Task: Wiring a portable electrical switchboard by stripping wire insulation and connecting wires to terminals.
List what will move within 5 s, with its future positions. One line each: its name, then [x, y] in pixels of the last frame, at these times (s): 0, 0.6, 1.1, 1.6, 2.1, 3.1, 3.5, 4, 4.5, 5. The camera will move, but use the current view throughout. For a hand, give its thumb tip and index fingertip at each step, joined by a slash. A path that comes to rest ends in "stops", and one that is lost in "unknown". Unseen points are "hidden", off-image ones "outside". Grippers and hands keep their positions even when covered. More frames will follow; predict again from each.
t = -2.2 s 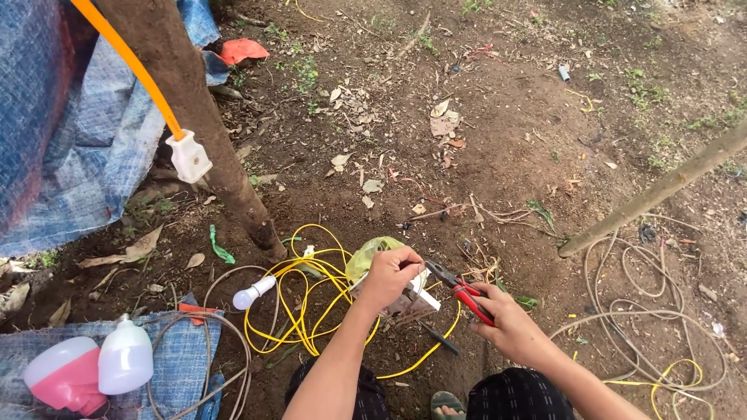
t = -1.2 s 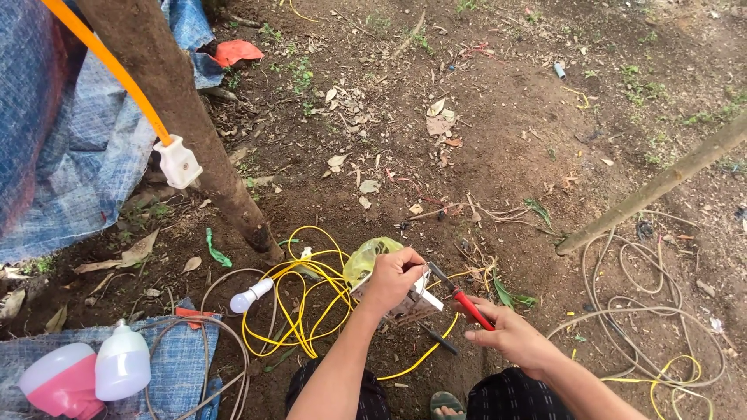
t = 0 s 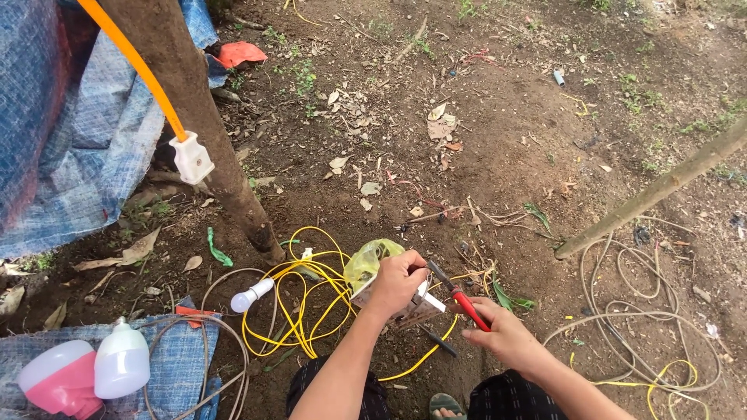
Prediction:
red-handled pliers: [461, 299] [470, 289] [477, 303] [468, 298] [447, 256] [445, 259] [448, 258] [477, 284] [492, 311] [495, 310]
white switchboard with wires: [412, 303] [417, 312] [417, 300] [422, 300] [422, 309] [423, 309] [427, 309] [427, 308] [430, 314] [426, 319]
left hand: [423, 272]/[427, 273] [425, 276]/[432, 276] [429, 266]/[428, 271] [425, 266]/[429, 266] [432, 276]/[436, 274] [423, 265]/[432, 278] [424, 292]/[433, 279] [430, 279]/[439, 271] [437, 286]/[440, 281] [440, 295]/[446, 289]
right hand: [467, 336]/[451, 313] [487, 313]/[483, 294] [480, 341]/[464, 316] [462, 331]/[449, 305] [431, 281]/[432, 285] [428, 287]/[436, 289] [431, 289]/[441, 293] [484, 323]/[471, 293] [507, 334]/[503, 314] [527, 337]/[510, 312]

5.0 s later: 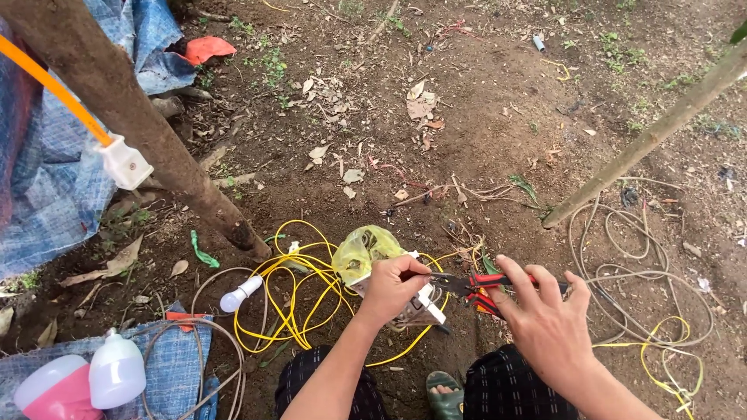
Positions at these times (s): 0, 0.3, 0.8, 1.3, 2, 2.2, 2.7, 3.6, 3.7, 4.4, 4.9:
red-handled pliers: [481, 288] [478, 289] [472, 286] [480, 293] [458, 269] [459, 270] [459, 268] [469, 266] [466, 270] [460, 263] [468, 272]
white switchboard with wires: [413, 306] [413, 304] [414, 301] [414, 303] [431, 316] [430, 315] [437, 324] [436, 327] [436, 326] [438, 321] [417, 296]
left hand: [425, 279]/[431, 273] [423, 278]/[430, 273] [420, 277]/[426, 268] [427, 278]/[434, 269] [436, 292]/[437, 244] [438, 293]/[440, 255] [436, 298]/[443, 265] [449, 297]/[453, 292] [448, 296]/[457, 285] [443, 297]/[449, 290] [425, 278]/[431, 270]
right hand: [515, 311]/[496, 289] [507, 305]/[493, 273] [506, 300]/[504, 289] [493, 324]/[492, 302] [444, 296]/[443, 279] [443, 294]/[442, 282] [444, 299]/[444, 297] [447, 297]/[444, 287] [446, 297]/[444, 291] [444, 292]/[444, 286] [465, 299]/[465, 281]

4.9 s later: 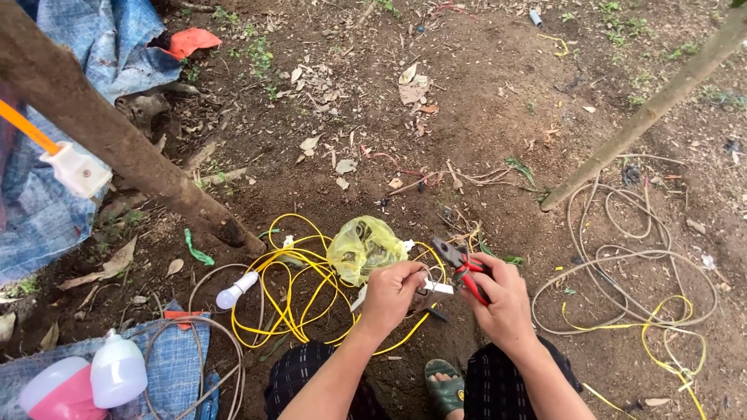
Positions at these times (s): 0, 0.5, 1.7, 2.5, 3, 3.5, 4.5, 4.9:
red-handled pliers: [466, 267] [458, 280] [449, 287] [449, 280] [454, 256] [460, 235] [478, 227] [484, 224]
white switchboard with wires: [414, 295] [412, 292] [400, 306] [399, 301] [408, 298] [409, 297] [416, 297] [410, 284]
left hand: [421, 276]/[428, 267] [411, 272]/[419, 262] [403, 281]/[411, 274] [400, 273]/[410, 268] [399, 258]/[407, 256] [387, 254]/[395, 248] [394, 277]/[385, 239] [378, 257]/[379, 246]
right hand: [464, 295]/[463, 277] [468, 300]/[461, 283] [463, 298]/[458, 292] [466, 301]/[447, 288] [445, 283]/[439, 273] [443, 259]/[438, 253] [458, 248]/[452, 244] [464, 241]/[462, 229]

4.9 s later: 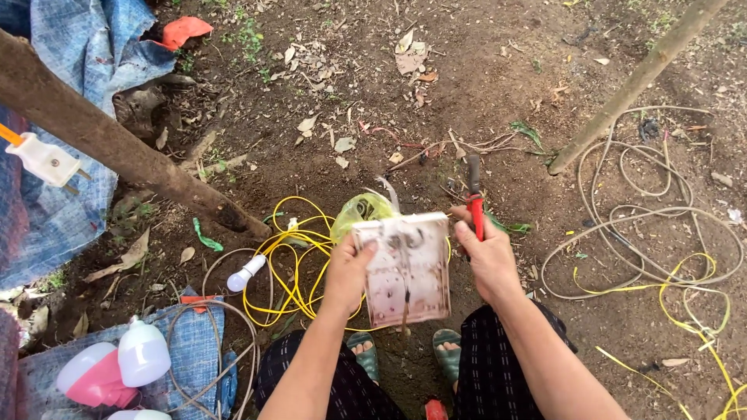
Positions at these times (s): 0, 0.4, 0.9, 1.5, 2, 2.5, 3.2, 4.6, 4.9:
red-handled pliers: [475, 204] [465, 210] [458, 215] [461, 214] [454, 222] [455, 222] [453, 223] [448, 235] [449, 234]
white switchboard with wires: [406, 270] [387, 244] [392, 247] [406, 264] [407, 271] [409, 272] [409, 275] [413, 296] [413, 294]
left hand: [373, 246]/[374, 235] [346, 237]/[341, 223] [356, 236]/[352, 222] [372, 242]/[371, 228] [373, 244]/[373, 229] [391, 261]/[366, 215] [389, 260]/[369, 215] [400, 272]/[383, 233] [399, 272]/[382, 233]
right hand: [455, 223]/[453, 211] [444, 237]/[444, 226] [438, 242]/[437, 225] [441, 240]/[442, 224] [432, 248]/[435, 245] [435, 249]/[437, 248] [432, 249]/[437, 251] [441, 255]/[435, 252] [442, 255]/[436, 251]

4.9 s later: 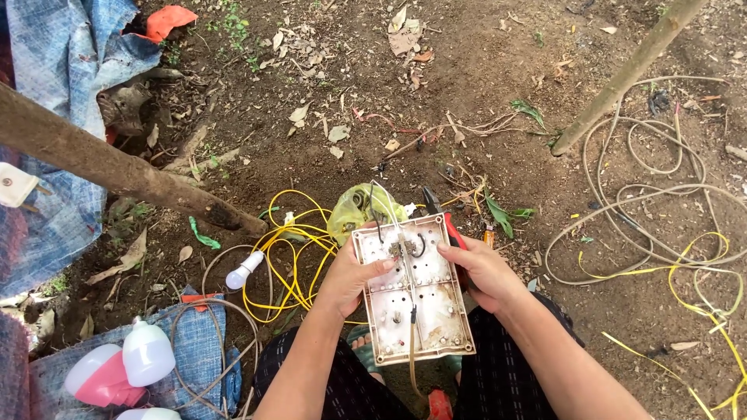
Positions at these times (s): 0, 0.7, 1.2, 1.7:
white switchboard with wires: [412, 289] [405, 274] [409, 267] [412, 260]
left hand: [397, 268]/[379, 226] [401, 269]/[392, 233] [399, 273]/[399, 246] [395, 269]/[404, 251]
right hand: [442, 248]/[436, 243] [427, 253]/[431, 251] [430, 252]/[432, 244] [436, 259]/[434, 238]

